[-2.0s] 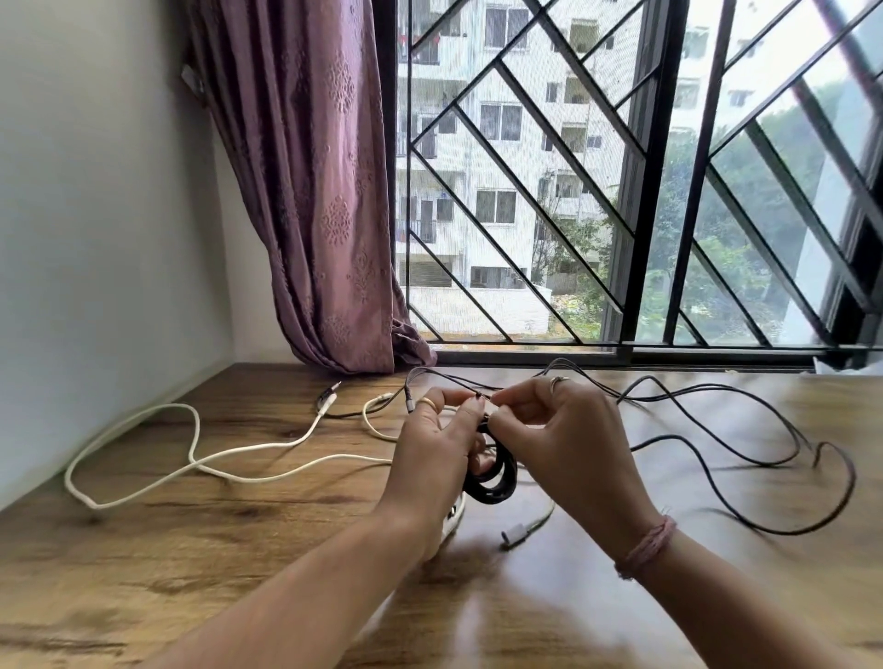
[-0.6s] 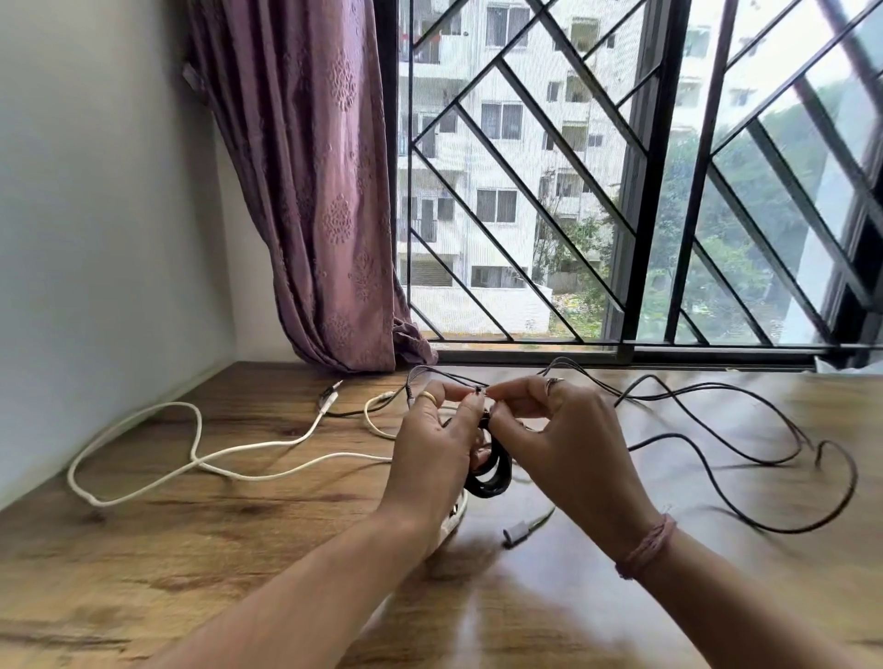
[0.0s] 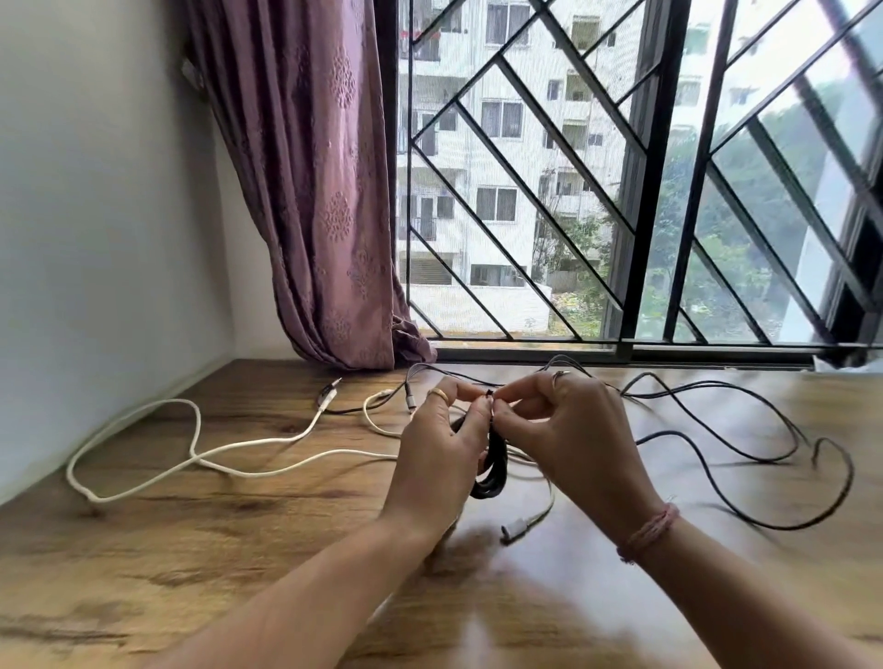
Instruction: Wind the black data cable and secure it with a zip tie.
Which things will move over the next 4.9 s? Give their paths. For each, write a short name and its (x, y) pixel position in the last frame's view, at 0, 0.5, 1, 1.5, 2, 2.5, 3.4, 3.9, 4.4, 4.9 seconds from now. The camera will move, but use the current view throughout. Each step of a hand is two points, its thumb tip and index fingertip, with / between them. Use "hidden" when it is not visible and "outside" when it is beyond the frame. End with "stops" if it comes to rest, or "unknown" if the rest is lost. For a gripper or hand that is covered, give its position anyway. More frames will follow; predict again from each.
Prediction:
coiled black data cable: (490, 466) (492, 467) (501, 478) (501, 469) (521, 464) (506, 455) (531, 480) (506, 451) (510, 429) (519, 393)
thin black zip tie: (490, 400) (491, 401) (505, 418) (495, 413) (524, 422) (507, 400) (522, 401) hidden hidden hidden
left hand: (488, 394)/(488, 405) (491, 396)/(492, 406) (512, 415)/(511, 417) (510, 418)/(500, 413) (540, 445)/(523, 404) (518, 417)/(494, 387) (525, 396)/(544, 450) (507, 402)/(510, 414) (509, 406)/(498, 393) (526, 416)/(537, 421)
right hand: (488, 404)/(492, 403) (492, 405)/(492, 402) (508, 419)/(489, 415) (506, 405)/(499, 411) (517, 386)/(514, 392) (510, 377)/(506, 381) (520, 365)/(521, 374) (508, 423)/(493, 404) (508, 437)/(484, 384) (530, 404)/(512, 367)

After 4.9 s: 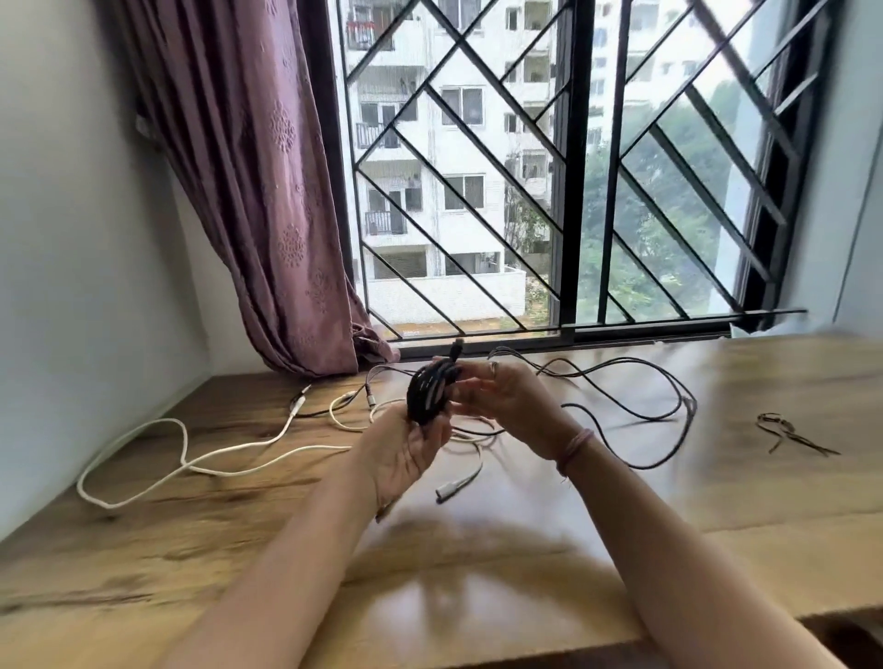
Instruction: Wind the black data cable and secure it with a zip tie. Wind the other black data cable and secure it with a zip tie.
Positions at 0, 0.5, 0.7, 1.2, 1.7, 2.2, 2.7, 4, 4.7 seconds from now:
coiled black data cable: (432, 389) (653, 354) (834, 350) outside stops
black data cable with metal plugs: (686, 404) (686, 404) (686, 404) (686, 404) (686, 404) (686, 404) (668, 321) (546, 272) (529, 326)
left hand: (448, 405)/(455, 408) (631, 375)/(667, 395) (658, 392)/(680, 408) (655, 399)/(669, 414) (656, 400)/(669, 416) (552, 399)/(555, 378) (510, 444)/(507, 420) (365, 207)/(383, 220) (291, 171)/(338, 177)
right hand: (449, 396)/(435, 368) (669, 365)/(662, 359) (848, 366)/(847, 364) outside outside (726, 368)/(731, 387) (655, 310)/(647, 278) (652, 377)/(616, 361) (437, 473)/(431, 456)

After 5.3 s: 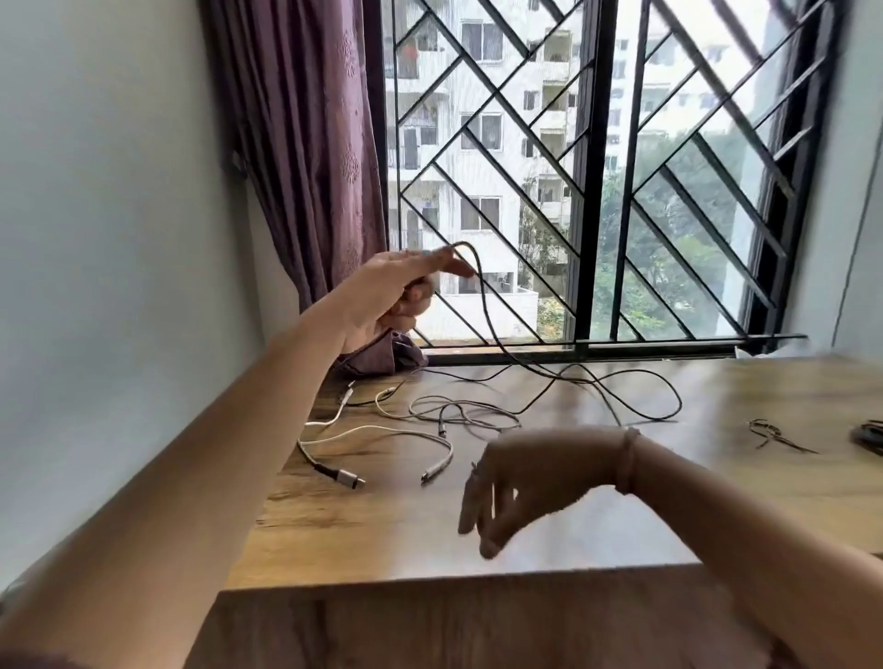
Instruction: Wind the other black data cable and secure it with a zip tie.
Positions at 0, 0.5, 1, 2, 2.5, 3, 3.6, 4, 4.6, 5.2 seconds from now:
black data cable with metal plugs: (517, 359) (587, 372) (571, 384) (538, 454) (433, 406) (416, 394) (451, 416) (433, 400) (425, 414) (445, 416)
left hand: (450, 254)/(467, 277) (492, 319)/(471, 345) (364, 279)/(391, 278) (443, 352)/(477, 378) (433, 353)/(480, 388) (400, 336)/(440, 354) (464, 371)/(493, 411) (439, 359)/(476, 394) (430, 358)/(452, 379) (445, 363)/(486, 419)
right hand: (481, 540)/(464, 529) (499, 321)/(487, 332) (524, 397)/(504, 382) (432, 393)/(434, 389) (458, 371)/(447, 375) (431, 420)/(422, 435) (459, 393)/(461, 389) (465, 381)/(452, 393) (442, 438)/(432, 444) (461, 381)/(455, 385)

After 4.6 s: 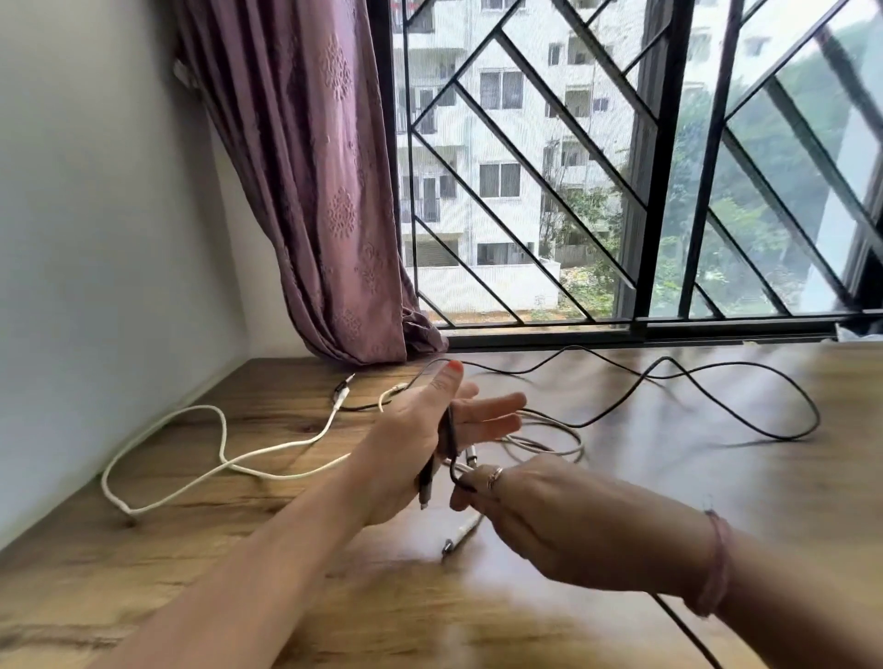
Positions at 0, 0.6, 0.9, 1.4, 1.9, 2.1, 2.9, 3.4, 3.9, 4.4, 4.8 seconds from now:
black data cable with metal plugs: (447, 439) (479, 448) (470, 435) (434, 432) (473, 472) (464, 443) (449, 443) (487, 477) (440, 427) (434, 439) (473, 475)
left hand: (455, 358)/(487, 386) (481, 371)/(549, 460) (465, 366)/(535, 448) (432, 338)/(483, 386) (500, 379)/(558, 461) (482, 366)/(554, 456) (454, 356)/(492, 401) (495, 388)/(567, 472) (431, 339)/(520, 400) (427, 344)/(482, 399) (494, 384)/(548, 470)
right hand: (476, 494)/(459, 497) (508, 399)/(496, 404) (513, 400)/(503, 434) (486, 547)/(464, 548) (508, 427)/(497, 436) (541, 374)/(519, 376) (488, 520)/(483, 532) (517, 411)/(505, 423) (505, 442)/(492, 476) (481, 472)/(463, 482) (513, 417)/(506, 416)

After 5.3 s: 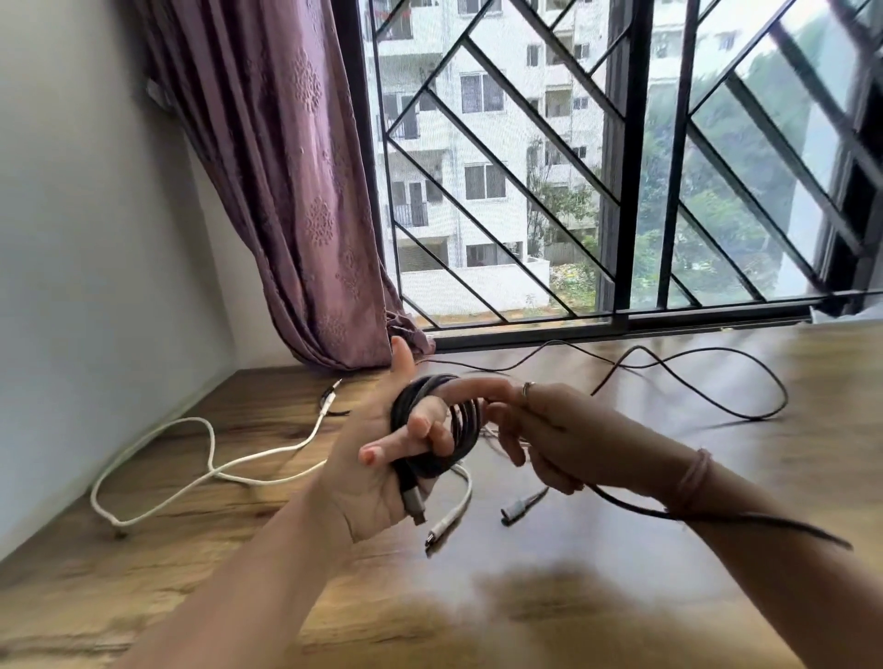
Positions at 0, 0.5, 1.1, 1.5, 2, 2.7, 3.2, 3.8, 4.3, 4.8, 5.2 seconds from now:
black data cable with metal plugs: (432, 421) (416, 429) (466, 506) (417, 412) (407, 429) (458, 514) (486, 484) (507, 475) (516, 439) (593, 437) (603, 430)
left hand: (407, 343)/(511, 390) (405, 342)/(461, 381) (497, 411)/(549, 531) (418, 338)/(494, 400) (419, 345)/(457, 374) (452, 384)/(531, 487) (432, 361)/(500, 452) (474, 358)/(521, 429) (493, 387)/(504, 425) (574, 397)/(593, 415) (577, 396)/(585, 419)
right hand: (492, 407)/(463, 434) (467, 549)/(476, 565) (492, 471)/(494, 480) (512, 405)/(480, 419) (440, 501)/(463, 509) (448, 506)/(462, 477) (445, 468)/(448, 441) (461, 419)/(475, 441) (494, 373)/(492, 395) (585, 325)/(549, 362) (825, 337)/(811, 356)

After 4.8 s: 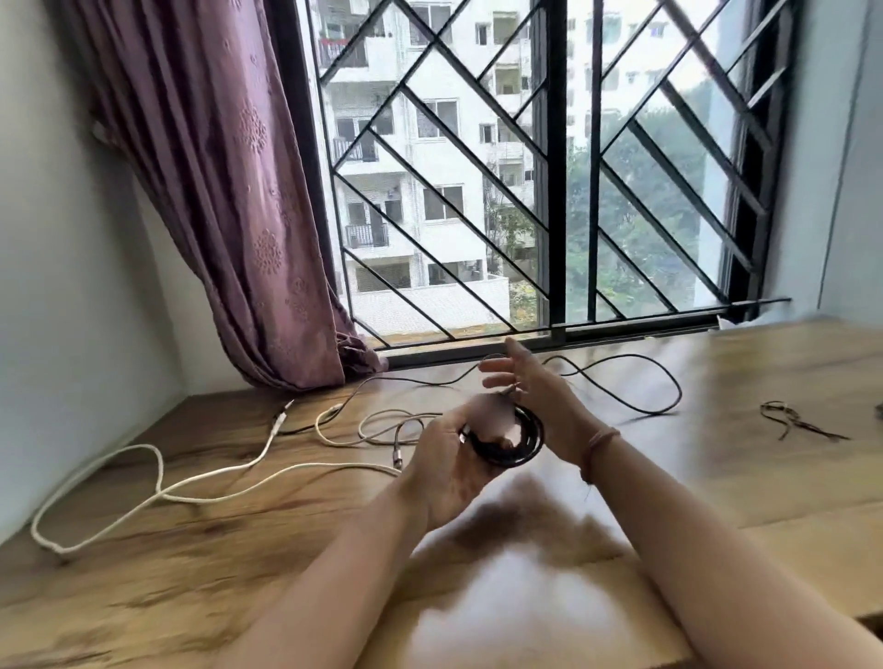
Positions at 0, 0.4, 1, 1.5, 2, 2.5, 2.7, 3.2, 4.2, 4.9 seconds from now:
black data cable with metal plugs: (506, 435) (521, 430) (528, 436) (512, 420) (485, 403) (503, 422) (499, 408) (499, 421) (492, 408) (488, 429)
thin black zip tie: hidden hidden hidden (571, 382) (500, 317) (490, 363) (518, 335) (497, 368) (475, 384) hidden
left hand: (491, 401)/(504, 415) (500, 402)/(505, 421) (505, 406)/(514, 427) (486, 394)/(495, 413) (459, 379)/(467, 402) (481, 391)/(490, 411) (480, 381)/(490, 405) (479, 393)/(495, 414) (471, 379)/(477, 408) (471, 391)/(494, 418)
right hand: (504, 340)/(476, 373) (696, 343)/(690, 358) (782, 410)/(779, 407) (590, 392)/(577, 389) (512, 328)/(501, 332) (487, 383)/(483, 382) (515, 346)/(513, 350) (508, 384)/(496, 384) (479, 385)/(463, 348) (485, 399)/(470, 398)

